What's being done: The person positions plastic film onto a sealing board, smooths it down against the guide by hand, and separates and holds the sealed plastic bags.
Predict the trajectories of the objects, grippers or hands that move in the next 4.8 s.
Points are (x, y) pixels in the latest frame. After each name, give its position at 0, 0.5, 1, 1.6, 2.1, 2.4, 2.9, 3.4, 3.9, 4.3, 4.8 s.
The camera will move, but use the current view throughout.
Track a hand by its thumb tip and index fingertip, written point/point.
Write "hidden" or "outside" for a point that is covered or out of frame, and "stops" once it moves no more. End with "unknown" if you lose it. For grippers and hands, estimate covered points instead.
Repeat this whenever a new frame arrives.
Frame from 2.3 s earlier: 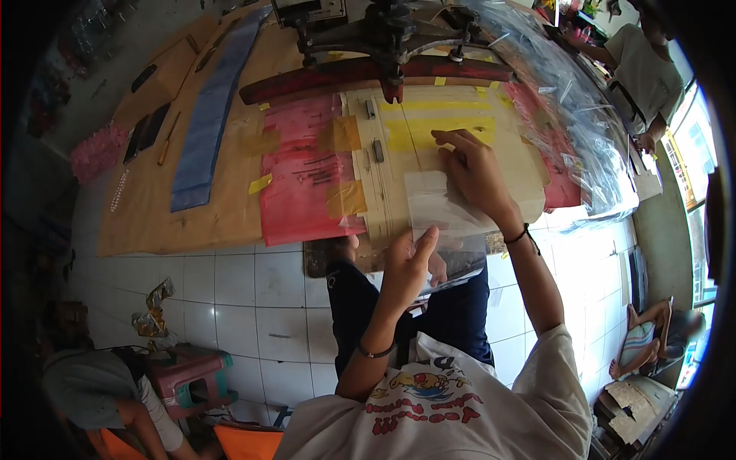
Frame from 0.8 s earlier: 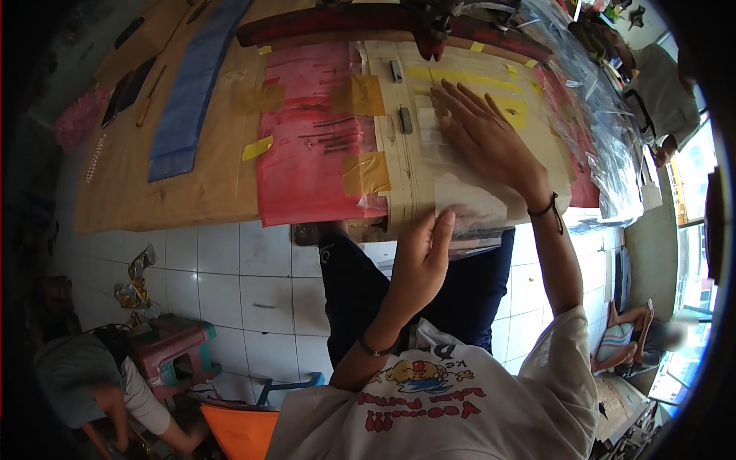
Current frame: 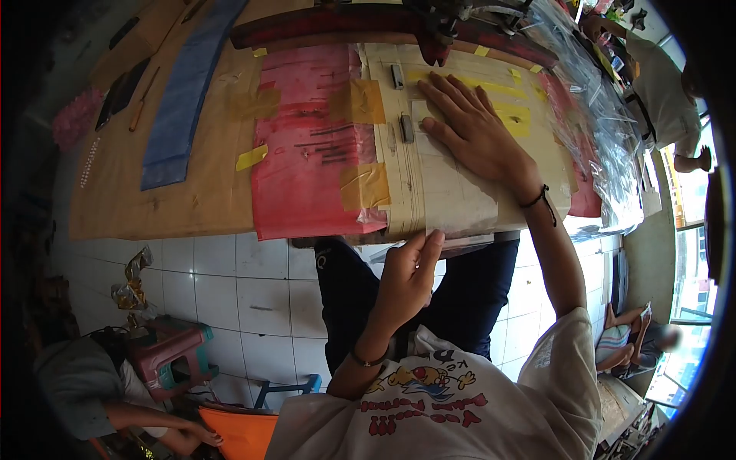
left hand: (440, 234)/(444, 246) (434, 233)/(442, 243) (430, 230)/(436, 237) (430, 228)/(436, 232) (430, 227)/(436, 229) (426, 229)/(437, 230) (428, 233)/(436, 232) (425, 234)/(429, 231) (429, 236)/(432, 230) (428, 238)/(432, 231) (457, 193)/(453, 190)
right hand: (428, 123)/(428, 84) (427, 123)/(427, 85) (425, 126)/(426, 84) (433, 128)/(421, 93) (433, 130)/(421, 94) (433, 129)/(422, 93) (470, 180)/(461, 149) (474, 185)/(468, 160) stops

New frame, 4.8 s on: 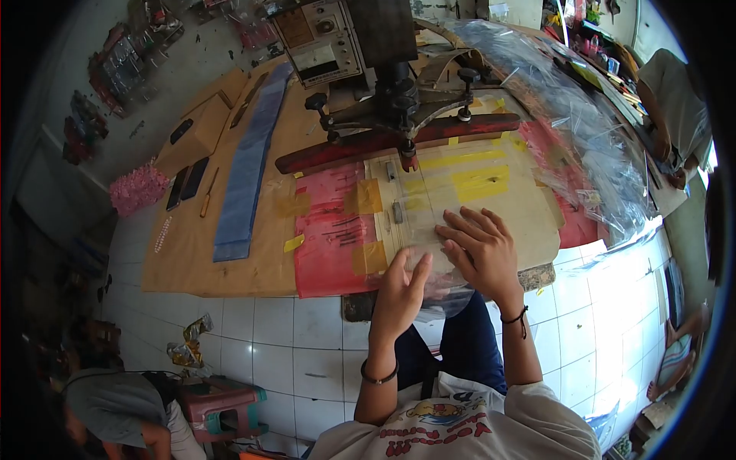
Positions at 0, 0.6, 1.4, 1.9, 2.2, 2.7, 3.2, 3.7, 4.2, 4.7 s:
bunch of clear plastic bags: (437, 253) (442, 263) (452, 285) (454, 285) (457, 287) (449, 290) (445, 257) (441, 257) (438, 254) (439, 252)
left hand: (428, 254)/(433, 252) (423, 231)/(416, 246) (435, 298)/(437, 309) (437, 296)/(438, 310) (437, 292)/(440, 305) (426, 272)/(433, 282) (435, 287)/(444, 286) (427, 282)/(438, 285) stops
right hand: (449, 242)/(444, 229) (452, 212)/(448, 198) (427, 198)/(429, 176) (435, 213)/(429, 194) (412, 227)/(415, 193) (431, 261)/(428, 224) (428, 218)/(422, 189) (416, 205)/(411, 177) (418, 203)/(413, 184) (423, 203)/(416, 192)

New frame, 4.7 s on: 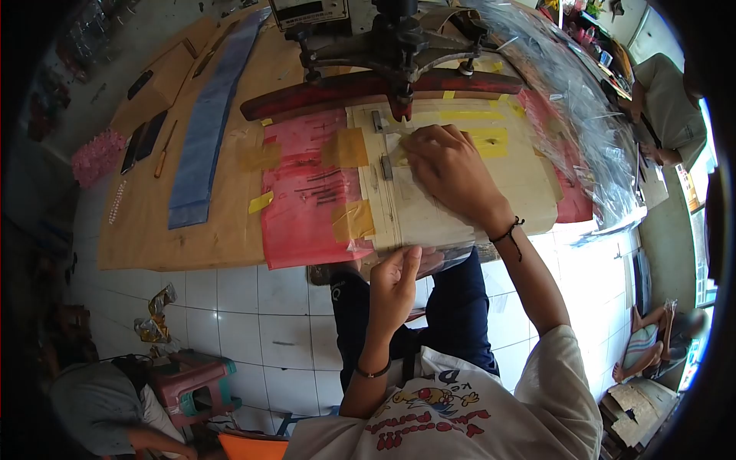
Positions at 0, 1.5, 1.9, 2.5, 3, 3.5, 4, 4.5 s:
bunch of clear plastic bags: (435, 216) (427, 213) (427, 214) (432, 220) (434, 220) (437, 221) (439, 231) (450, 258)
left hand: (416, 248)/(430, 249) (416, 251)/(422, 251) (412, 250)/(418, 251) (415, 249)/(423, 244) (414, 231)/(411, 225) (417, 227)/(411, 219) (416, 227)/(411, 213) (433, 271)/(437, 268)
right hand: (419, 158)/(411, 145) (440, 197)/(435, 179) (440, 200)/(436, 183) (441, 202)/(438, 188) (443, 197)/(442, 187) (443, 198)/(443, 187) (432, 173)/(427, 144) (453, 246)/(451, 209)

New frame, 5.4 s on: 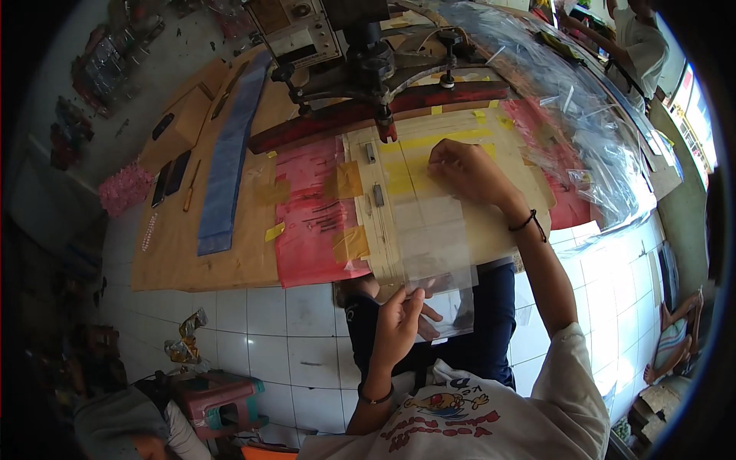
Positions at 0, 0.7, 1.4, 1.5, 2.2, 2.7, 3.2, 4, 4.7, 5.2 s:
bunch of clear plastic bags: (435, 262) (430, 267) (433, 274) (434, 272) (429, 308) (407, 305) (447, 289) (454, 284) stops
clear plastic sheet: hidden hidden hidden hidden hidden hidden (442, 185) (449, 194) (445, 205) (446, 206)
left hand: (420, 293)/(425, 296) (398, 270)/(420, 265) (418, 293)/(424, 284) (414, 292)/(418, 281) (396, 292)/(397, 273) (379, 283)/(378, 266) (428, 296)/(423, 286) (446, 284)/(443, 271) (429, 273)/(415, 235) (428, 273)/(417, 236)
right hand: (434, 169)/(437, 164) (450, 283)/(448, 271) (437, 235)/(439, 215) (455, 241)/(454, 224) (449, 324)/(421, 274) (448, 310)/(444, 295) (433, 164)/(428, 150) (430, 169)/(440, 161) (422, 174)/(439, 162) (425, 178)/(440, 171)

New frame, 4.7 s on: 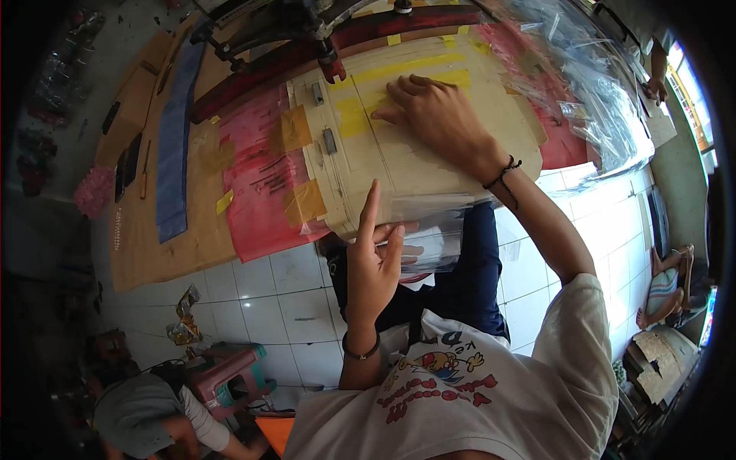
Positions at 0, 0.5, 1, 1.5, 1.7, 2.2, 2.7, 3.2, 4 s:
left hand: (399, 227)/(378, 184) (399, 226)/(381, 184) (407, 229)/(392, 186) stops
right hand: (379, 110)/(401, 94) (383, 115)/(402, 104) (377, 121)/(366, 91) (377, 122)/(366, 100) (372, 125)/(358, 100) (370, 126)/(355, 98) (372, 117)/(359, 103) (417, 104)/(414, 80) (424, 105)/(424, 89)

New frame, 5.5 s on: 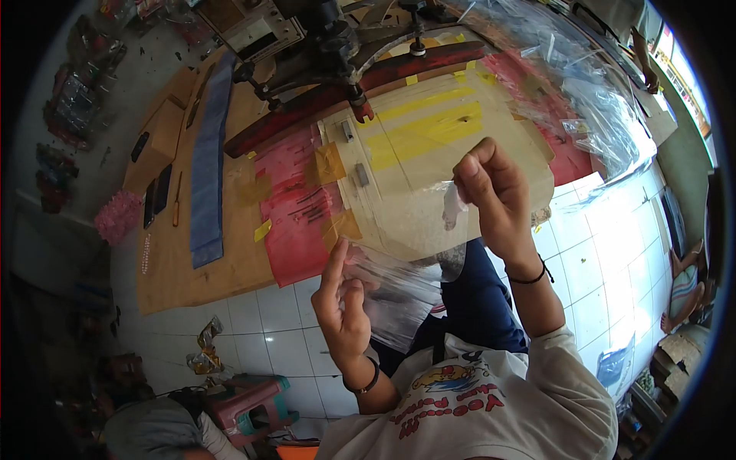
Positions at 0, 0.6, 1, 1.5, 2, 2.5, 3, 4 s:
bunch of clear plastic bags: (391, 297) (366, 339) (370, 336) (402, 340) (424, 339) (421, 334) (419, 332) (402, 324)
clear plastic sheet: (414, 224) (327, 230) (313, 232) (369, 269) (375, 245) (388, 255) (419, 304) (405, 302)
left hand: (355, 285)/(335, 236) (322, 327)/(303, 294) (331, 328)/(315, 294) (390, 282)/(380, 263) (379, 306)/(393, 303) (385, 289)/(401, 273) (400, 272)/(406, 278) (420, 297)/(409, 305)
right hand: (466, 164)/(460, 175) (378, 141)/(377, 164) (345, 160)/(350, 172) (385, 259)/(409, 250) (402, 259)/(395, 181) (416, 229)/(419, 203) (417, 270)/(382, 254) (432, 289)/(425, 285)

